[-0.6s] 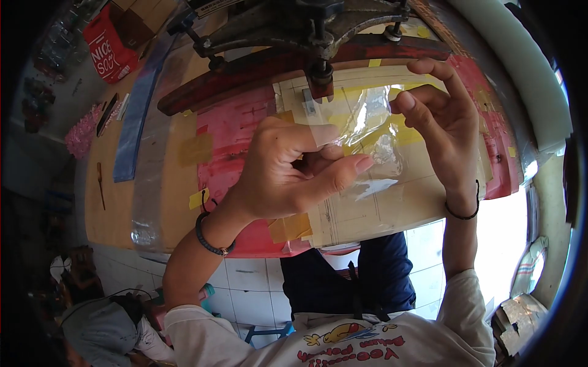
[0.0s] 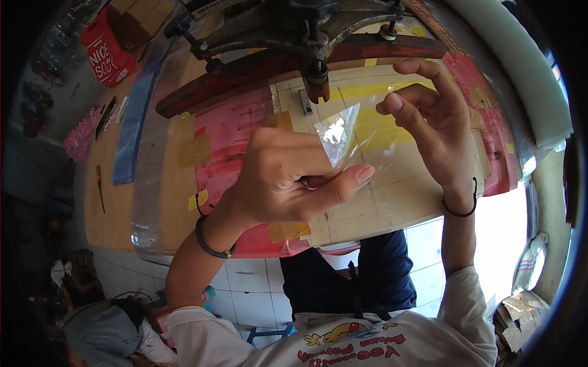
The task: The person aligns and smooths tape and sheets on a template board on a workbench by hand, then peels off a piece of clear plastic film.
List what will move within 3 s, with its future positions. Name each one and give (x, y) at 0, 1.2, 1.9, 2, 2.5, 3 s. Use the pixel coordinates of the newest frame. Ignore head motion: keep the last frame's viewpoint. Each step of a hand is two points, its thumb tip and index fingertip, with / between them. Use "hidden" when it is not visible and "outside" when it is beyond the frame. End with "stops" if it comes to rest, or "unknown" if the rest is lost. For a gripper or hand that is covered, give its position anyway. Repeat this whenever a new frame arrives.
clear plastic film piece: (356, 138) (365, 112) (349, 127) (340, 128) (338, 126) (323, 134)
left hand: (352, 171)/(311, 188) (353, 126)/(362, 123) (343, 115)/(353, 120) (337, 111)/(348, 117) (331, 112)/(343, 105) (312, 110)/(332, 107)
right hand: (386, 102)/(393, 68) (392, 98)/(396, 73) (394, 116)/(396, 76) (400, 117)/(402, 72) (393, 110)/(384, 97) (412, 115)/(396, 119)

